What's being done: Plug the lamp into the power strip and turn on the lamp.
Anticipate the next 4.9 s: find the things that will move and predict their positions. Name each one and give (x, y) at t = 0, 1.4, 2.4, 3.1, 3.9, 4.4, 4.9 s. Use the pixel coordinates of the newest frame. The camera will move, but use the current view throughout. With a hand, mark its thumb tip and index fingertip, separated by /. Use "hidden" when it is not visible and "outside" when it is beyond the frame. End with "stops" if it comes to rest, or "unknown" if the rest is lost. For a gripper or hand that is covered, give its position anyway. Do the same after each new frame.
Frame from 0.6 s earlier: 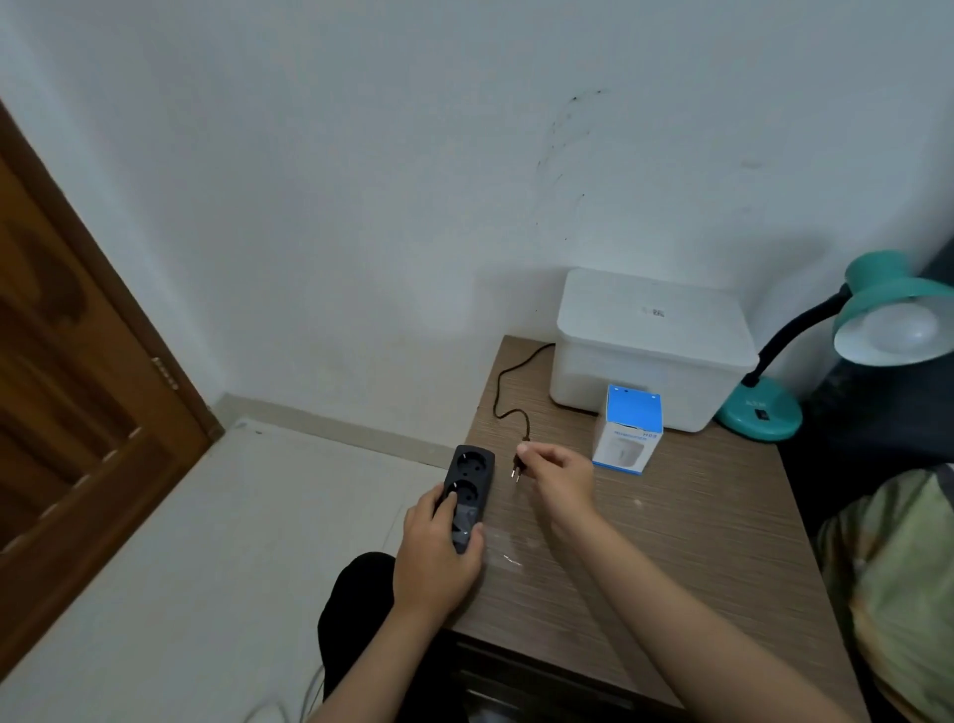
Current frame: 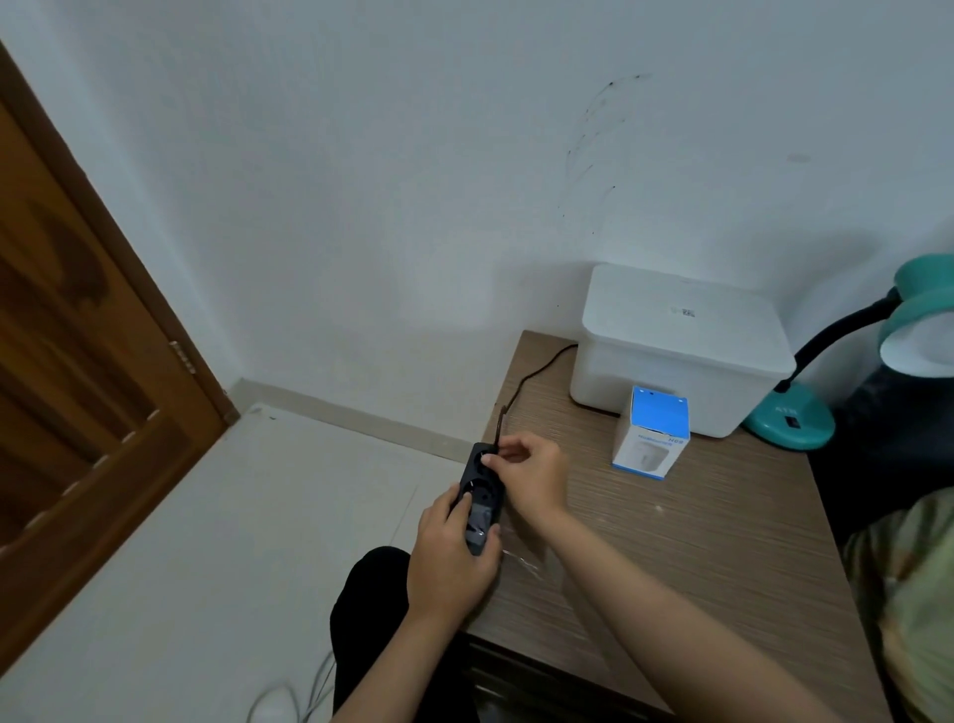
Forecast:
left hand: (497, 528)/(470, 490) (496, 526)/(468, 491) (759, 529)/(738, 472) (760, 526)/(741, 470) (759, 521)/(742, 468) stops
right hand: (484, 456)/(490, 448) (510, 492)/(513, 479) (771, 458)/(801, 430) (769, 440)/(798, 417) stops

